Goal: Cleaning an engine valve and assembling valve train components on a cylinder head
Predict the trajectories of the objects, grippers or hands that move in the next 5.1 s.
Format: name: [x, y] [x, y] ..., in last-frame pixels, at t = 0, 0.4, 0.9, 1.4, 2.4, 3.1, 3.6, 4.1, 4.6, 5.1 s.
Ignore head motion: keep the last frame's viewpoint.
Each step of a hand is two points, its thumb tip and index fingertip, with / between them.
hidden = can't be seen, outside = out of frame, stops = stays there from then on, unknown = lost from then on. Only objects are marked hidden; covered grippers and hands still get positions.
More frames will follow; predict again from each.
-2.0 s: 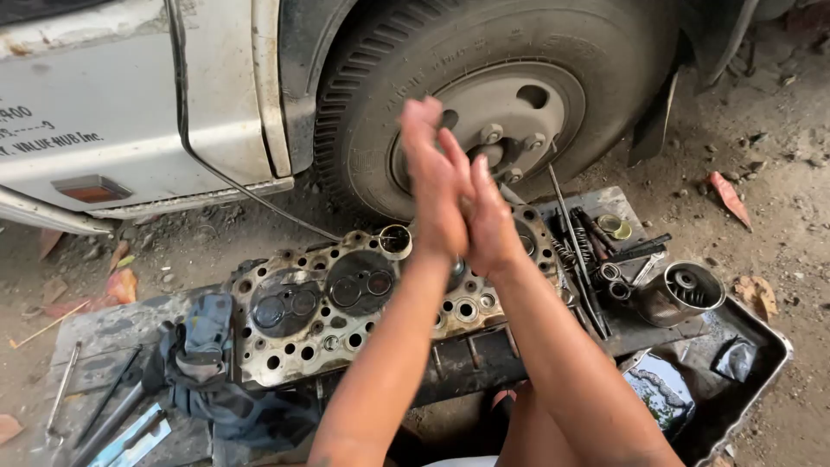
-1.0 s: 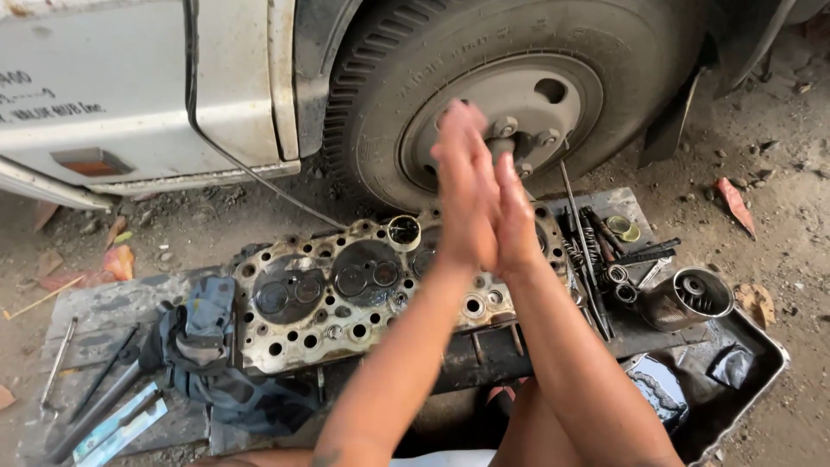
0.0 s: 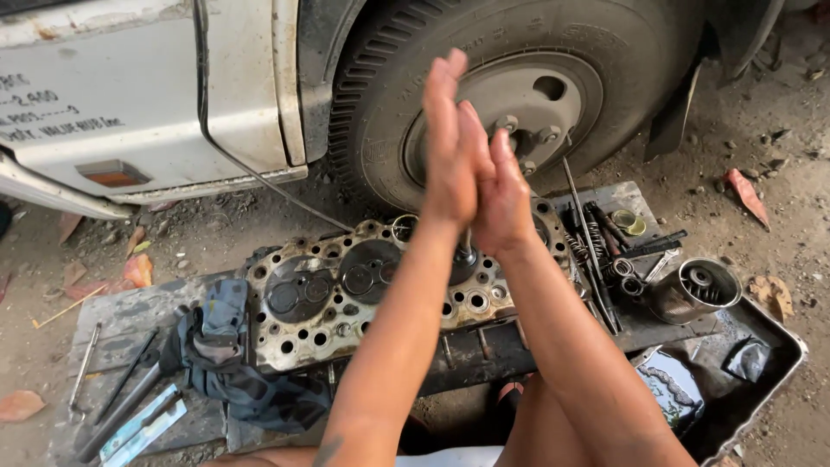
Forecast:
left hand: [466, 112]/[457, 57] [467, 115]/[463, 64] [567, 256]/[560, 161] [477, 129]/[454, 70] [546, 220]/[526, 148] [547, 269]/[549, 178] [451, 128]/[484, 112] [455, 135]/[417, 88] [541, 239]/[527, 158] [470, 155]/[501, 130]
right hand: [506, 135]/[457, 113] [494, 150]/[475, 124] [528, 137]/[481, 109] [503, 145]/[458, 124] [522, 155]/[472, 116] [527, 138]/[478, 116] [497, 159]/[466, 134] [498, 156]/[450, 141] [516, 143]/[468, 121] [507, 141]/[471, 113]

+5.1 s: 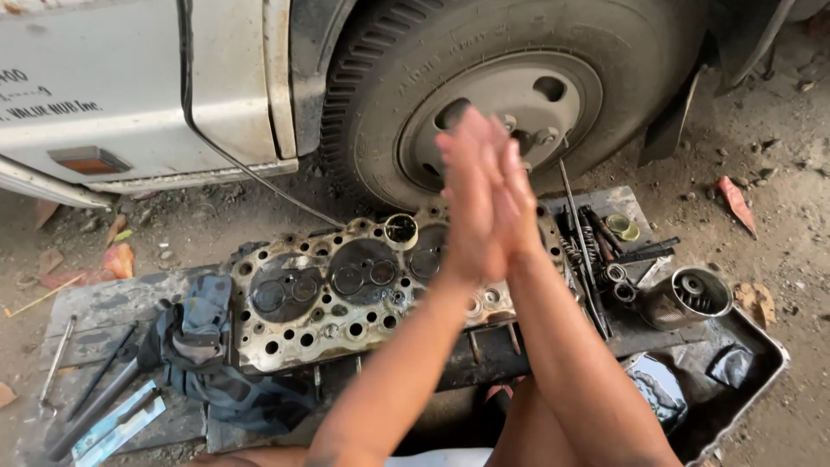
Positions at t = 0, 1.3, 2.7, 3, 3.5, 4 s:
wooden valve lapping stick: hidden [480, 243] hidden hidden [472, 227] hidden
left hand: [481, 156]/[514, 132] [487, 128]/[462, 75] [483, 167]/[469, 109] [549, 248]/[525, 148] [465, 130]/[444, 82] [478, 192]/[464, 123]
right hand: [516, 142]/[480, 111] [516, 151]/[466, 126] [514, 161]/[481, 134] [525, 144]/[485, 120] [517, 156]/[473, 133] [496, 153]/[463, 127]

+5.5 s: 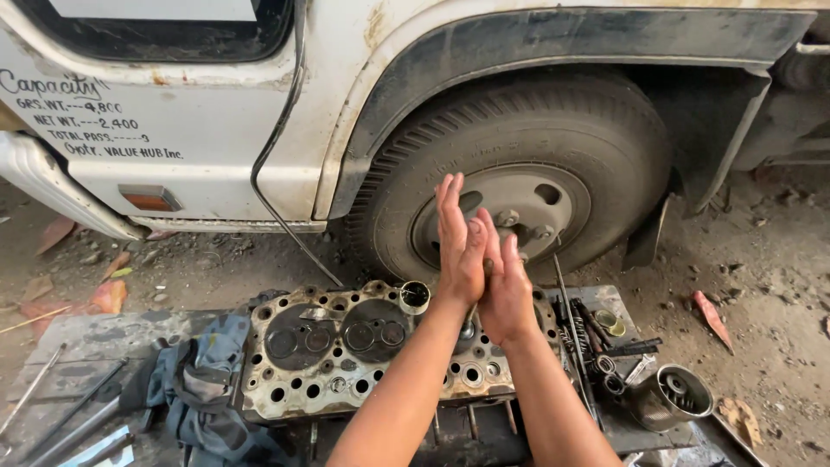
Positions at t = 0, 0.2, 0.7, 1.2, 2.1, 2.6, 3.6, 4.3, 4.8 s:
left hand: [479, 222]/[461, 176] [558, 337]/[540, 245] [504, 255]/[486, 200] [507, 263]/[481, 200] [551, 335]/[527, 245] [515, 287]/[506, 221] [546, 330]/[534, 253] [499, 247]/[489, 200] [559, 335]/[556, 262]
right hand: [515, 236]/[484, 210] [521, 232]/[481, 208] [521, 248]/[486, 225] [521, 251]/[486, 225] [533, 226]/[498, 200] [513, 242]/[482, 225] [524, 249]/[489, 222] [523, 252]/[492, 233] [540, 246]/[505, 220]

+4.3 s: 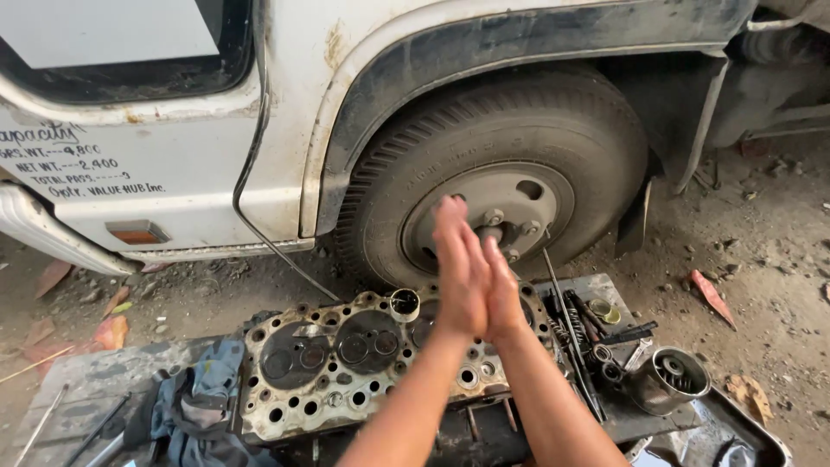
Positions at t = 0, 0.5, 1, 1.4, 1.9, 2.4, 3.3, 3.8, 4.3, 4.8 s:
wooden valve lapping stick: hidden hidden hidden [473, 302] hidden hidden [471, 306] [472, 286] [466, 301] [466, 301]
left hand: [463, 240]/[455, 195] [522, 320]/[520, 249] [474, 249]/[454, 197] [473, 240]/[460, 189] [479, 260]/[469, 202] [527, 323]/[514, 248] [487, 262]/[481, 205] [449, 216]/[443, 180] [361, 343]/[337, 298] [222, 393]/[211, 381]
right hand: [499, 243]/[469, 226] [512, 236]/[478, 213] [493, 250]/[467, 226] [495, 240]/[467, 219] [490, 244]/[462, 221] [513, 229]/[484, 204] [488, 237]/[469, 212] [510, 229]/[483, 202] [585, 229]/[529, 211] [341, 333]/[318, 312]

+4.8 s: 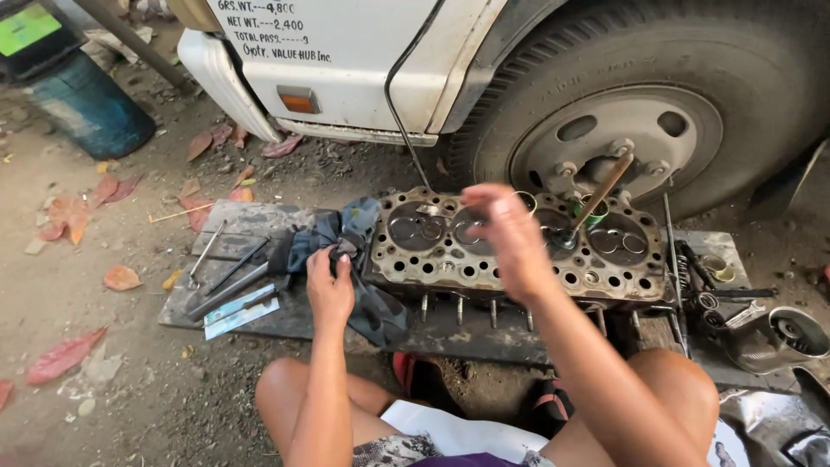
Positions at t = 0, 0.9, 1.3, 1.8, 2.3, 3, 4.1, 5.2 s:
blue camouflage rag: [344, 259] [347, 262] [326, 274] [327, 257] stops
light blue banknote: [241, 311] [241, 311] [241, 311] [243, 305] [206, 319] [292, 373] [237, 333] [255, 307]
small black-handled screwdriver: [246, 307] [246, 307] [246, 307] [246, 307] [251, 297] [249, 291] [243, 299] [271, 307]
left hand: [348, 259]/[341, 248] [293, 265]/[282, 249] [213, 339]/[216, 344] [226, 328]/[225, 330] [204, 329]/[205, 326] [265, 381]/[284, 369] [241, 348]/[229, 346] [260, 317]/[249, 316]
right hand: [495, 204]/[468, 189] [359, 224]/[375, 209] [331, 252]/[334, 223] [297, 310]/[294, 292] [282, 316]/[276, 288] [298, 352]/[288, 351] [273, 305]/[267, 293] [305, 319]/[308, 305]

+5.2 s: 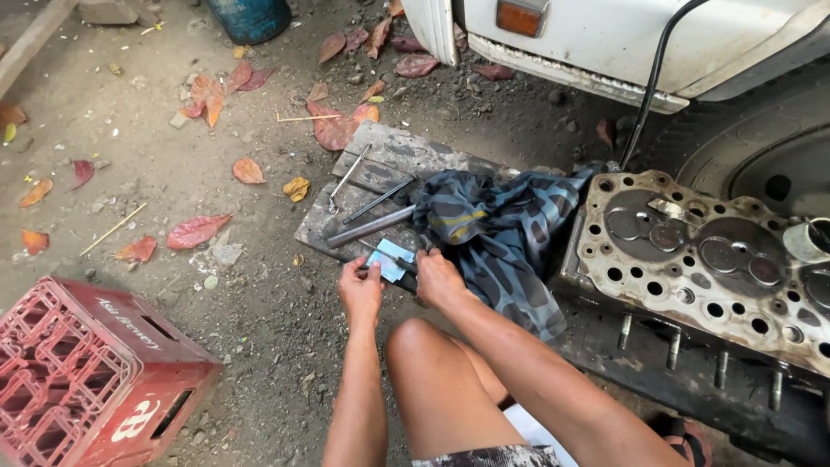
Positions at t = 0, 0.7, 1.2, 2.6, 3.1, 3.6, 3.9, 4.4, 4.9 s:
small black-handled screwdriver: [394, 258] [393, 254] [388, 252] [577, 310] hidden hidden hidden hidden hidden
left hand: [377, 265]/[365, 259] [370, 266]/[359, 268] [362, 271]/[358, 273] outside outside outside outside outside outside
right hand: [420, 278]/[425, 264] [418, 280]/[422, 254] [407, 282]/[411, 256] outside outside outside outside outside outside

